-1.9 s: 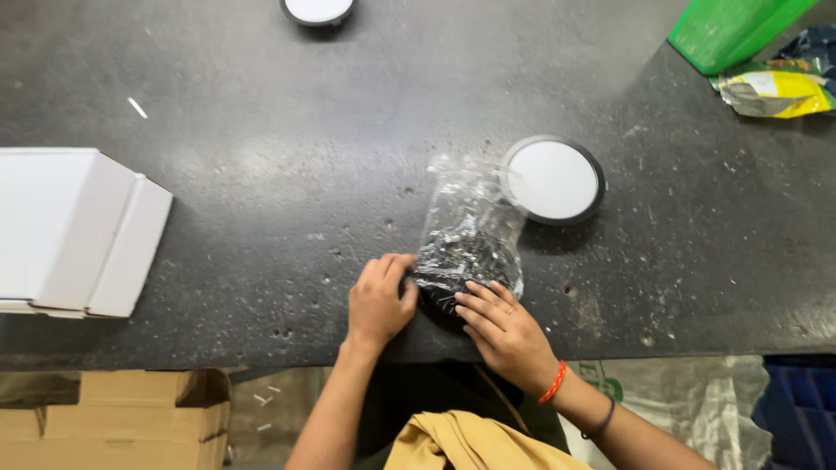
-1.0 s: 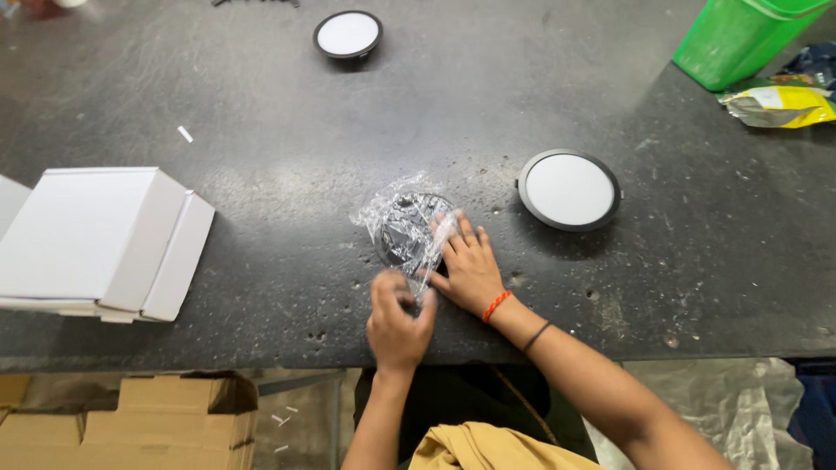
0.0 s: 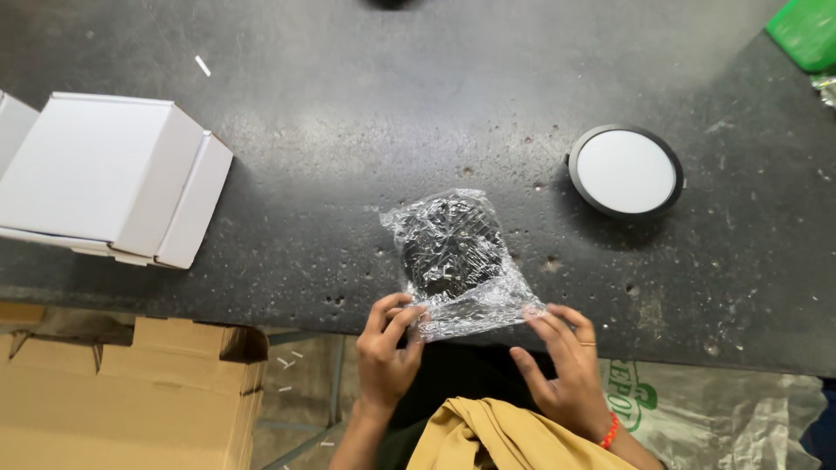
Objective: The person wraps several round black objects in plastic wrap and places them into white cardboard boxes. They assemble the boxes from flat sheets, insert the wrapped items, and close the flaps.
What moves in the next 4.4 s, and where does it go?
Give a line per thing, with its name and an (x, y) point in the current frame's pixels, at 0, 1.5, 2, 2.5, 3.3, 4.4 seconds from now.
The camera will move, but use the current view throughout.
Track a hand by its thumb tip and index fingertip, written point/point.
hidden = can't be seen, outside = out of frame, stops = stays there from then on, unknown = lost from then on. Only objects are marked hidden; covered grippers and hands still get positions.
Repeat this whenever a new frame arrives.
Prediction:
round black light with white face: (451, 248) (414, 244) (405, 244) (433, 227) (443, 256) (459, 213)
clear plastic bag: (457, 265) (426, 263) (409, 261) (440, 253) (448, 261) (456, 212)
left hand: (417, 324)/(420, 303) (399, 320)/(398, 321) (382, 325)/(383, 299) (397, 321)/(416, 300) (477, 274)/(490, 232) (438, 236)/(466, 216)
right hand: (512, 353)/(521, 317) (436, 295)/(421, 265) (428, 300)/(420, 250) (449, 287)/(454, 227) (478, 288)/(466, 261) (458, 209)/(462, 183)

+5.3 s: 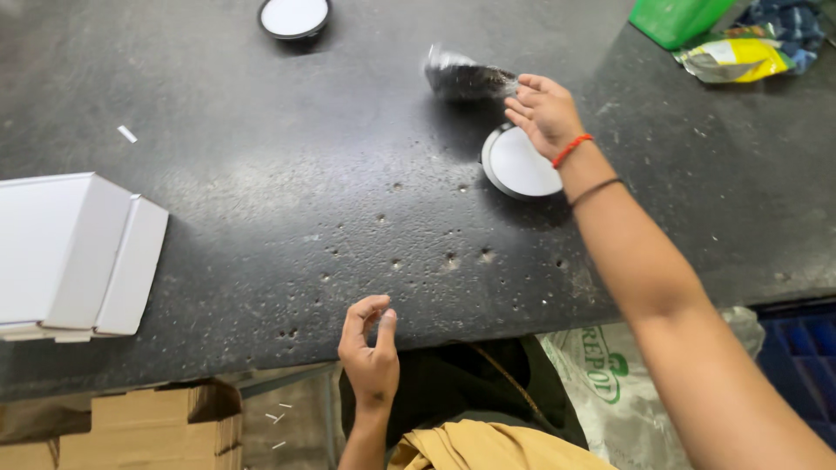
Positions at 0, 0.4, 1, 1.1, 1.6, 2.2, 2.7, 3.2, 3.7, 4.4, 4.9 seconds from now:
round black light with white face: (470, 80) (488, 60) stops
clear plastic bag: (466, 76) (488, 60) stops
white sack with green print: (614, 385) (614, 385) (685, 386) (710, 440) outside (668, 431) (677, 401) (715, 422) (706, 346) stops
clear plastic bag: hidden hidden hidden hidden hidden hidden hidden hidden (632, 389) (557, 282) (442, 234)
left hand: (388, 311)/(384, 300) (460, 359)/(463, 351) (624, 382)/(633, 351) (604, 373)/(631, 349) (606, 339)/(664, 301) (649, 300)/(720, 244) (652, 302)/(757, 250) (637, 333)/(664, 297) (598, 432)/(626, 335) (485, 402)/(483, 389) (420, 266)/(419, 240)
right hand: (523, 88)/(520, 73) (782, 340)/(775, 340) (577, 406)/(578, 404) (515, 459)/(520, 456) (604, 375)/(615, 366) (518, 385)/(543, 348) (600, 389)/(626, 373) (624, 360)/(628, 351) (625, 420)/(624, 383) (599, 249)/(616, 211) (434, 216)/(446, 179)

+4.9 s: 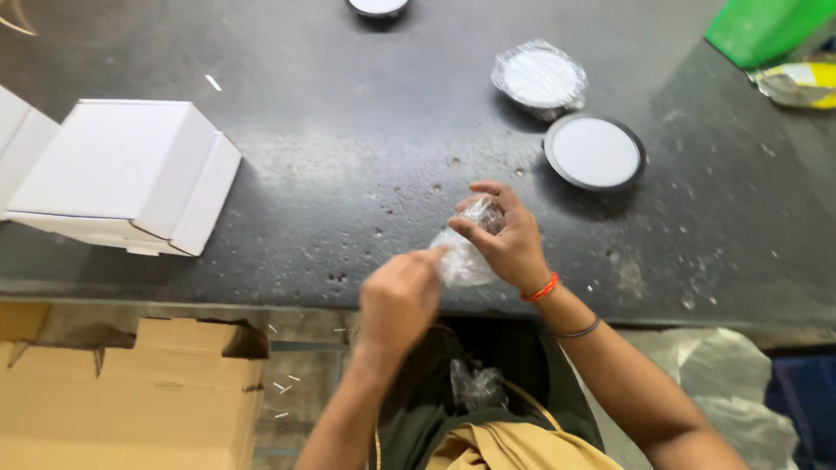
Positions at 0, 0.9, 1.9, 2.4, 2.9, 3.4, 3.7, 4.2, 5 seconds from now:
round black light with white face: (593, 151) (593, 151) (593, 151) (593, 151) (593, 151) (593, 135) (597, 236) (512, 258) (394, 135)
clear plastic bag: (465, 244) (385, 211) (401, 236) (443, 232) (448, 222) (427, 228) (433, 234) (479, 199) (403, 149)
left hand: (439, 271)/(443, 246) (420, 229)/(404, 235) (473, 255)/(470, 244) (507, 224)/(502, 199) (529, 265)/(513, 210) (483, 228)/(486, 215) (494, 215)/(492, 206) (514, 268)/(521, 237) (407, 204)/(401, 200)
right hand: (460, 227)/(477, 193) (477, 225)/(482, 216) (447, 297)/(437, 271) (413, 251)/(411, 215) (496, 292)/(501, 259) (602, 172)/(606, 141) (640, 252)/(628, 239) (548, 298)/(570, 274) (404, 170)/(396, 142)

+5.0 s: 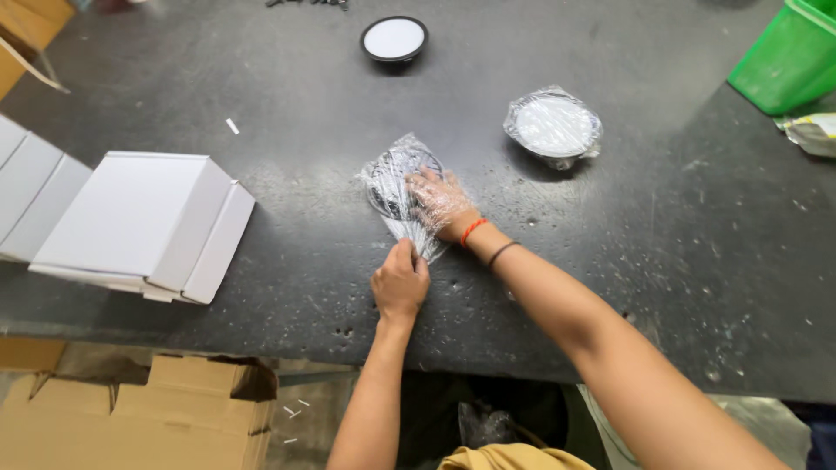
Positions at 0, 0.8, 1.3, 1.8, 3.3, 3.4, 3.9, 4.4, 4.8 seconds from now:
round black light with white face: (405, 183) (431, 252) (438, 274) (463, 290) (560, 106) stops
clear plastic bag: (414, 196) (437, 267) (447, 281) (483, 277) (561, 103) (549, 108) (554, 110) stops
clear plastic bag: hidden hidden hidden hidden hidden hidden (463, 406) (461, 342) (461, 275)
left hand: (417, 252)/(410, 249) (406, 346)/(422, 331) (467, 283)/(481, 254) (489, 317)/(478, 272) (507, 424)/(507, 396) (503, 403)/(497, 384) (464, 393)/(455, 379) (381, 341)/(365, 326) (480, 317)/(463, 281)
right hand: (415, 214)/(408, 186) (494, 378)/(491, 339) (466, 302)/(462, 287) (521, 273)/(510, 271) (546, 149)/(543, 138) (545, 158)/(550, 144) (501, 452)/(502, 383) (551, 339)/(556, 340) (470, 352)/(464, 317)

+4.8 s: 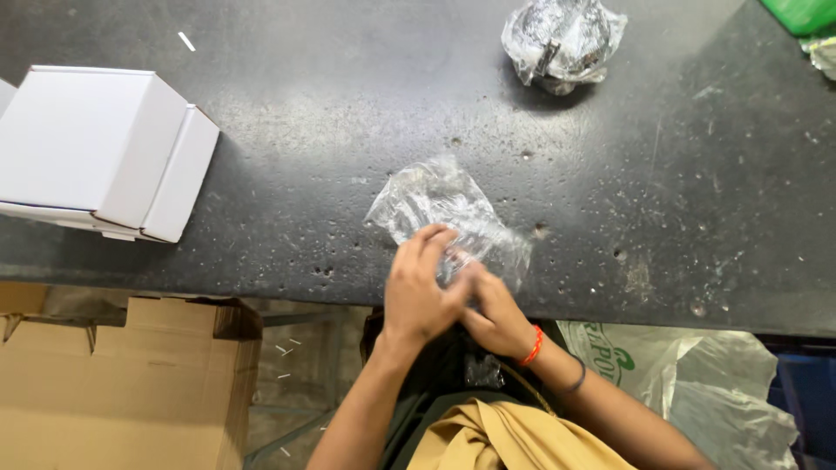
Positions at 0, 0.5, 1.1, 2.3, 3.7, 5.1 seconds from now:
round black light with white face: outside outside hidden outside (471, 214) (463, 188)
clear plastic bag: (448, 222) (435, 219) (427, 215) (395, 172) (476, 176) (461, 190)
left hand: (467, 267)/(450, 229) (475, 242)/(460, 235) (417, 204)/(421, 167) (462, 182)/(454, 166) (443, 270)/(413, 221) (464, 230)/(486, 201)
right hand: (456, 301)/(451, 266) (386, 244)/(380, 185) (623, 312)/(640, 286) (396, 9)/(410, 6) (470, 275)/(457, 244) (489, 239)/(482, 220)

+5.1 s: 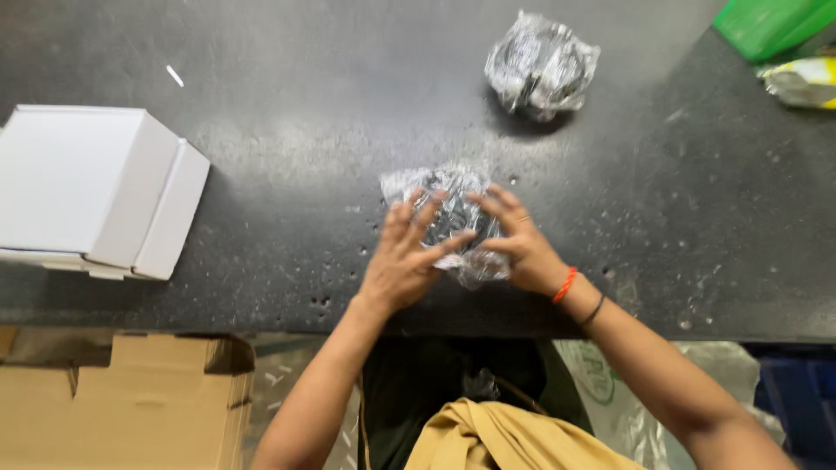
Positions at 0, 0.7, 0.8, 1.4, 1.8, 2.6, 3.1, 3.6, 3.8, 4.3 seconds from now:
round black light with white face: (451, 219) (457, 254) (452, 254) (479, 241) (578, 193) (626, 150) stops
clear plastic bag: (448, 219) (478, 259) (468, 257) (478, 242) (580, 191) (622, 148) stops
clear plastic bag: hidden hidden hidden hidden hidden hidden (439, 362) (528, 299) (561, 276) (528, 290)
clear plastic bag: hidden hidden hidden hidden hidden hidden (431, 353) (439, 287) (379, 252) hidden
left hand: (452, 256)/(473, 228) (473, 272)/(474, 236) (465, 266)/(475, 234) (465, 238)/(466, 218) (485, 365)/(487, 354) (472, 386)/(462, 378) (431, 376)/(417, 322) (407, 302)/(368, 315) (322, 290)/(293, 289) (467, 373)/(472, 353)
right hand: (477, 263)/(470, 246) (518, 272)/(509, 256) (497, 278)/(498, 261) (484, 260)/(481, 237) (630, 174)/(652, 169) (624, 281)/(629, 270) (465, 366)/(459, 305) (548, 250)/(531, 246) (605, 225)/(573, 231) (561, 260)/(573, 241)

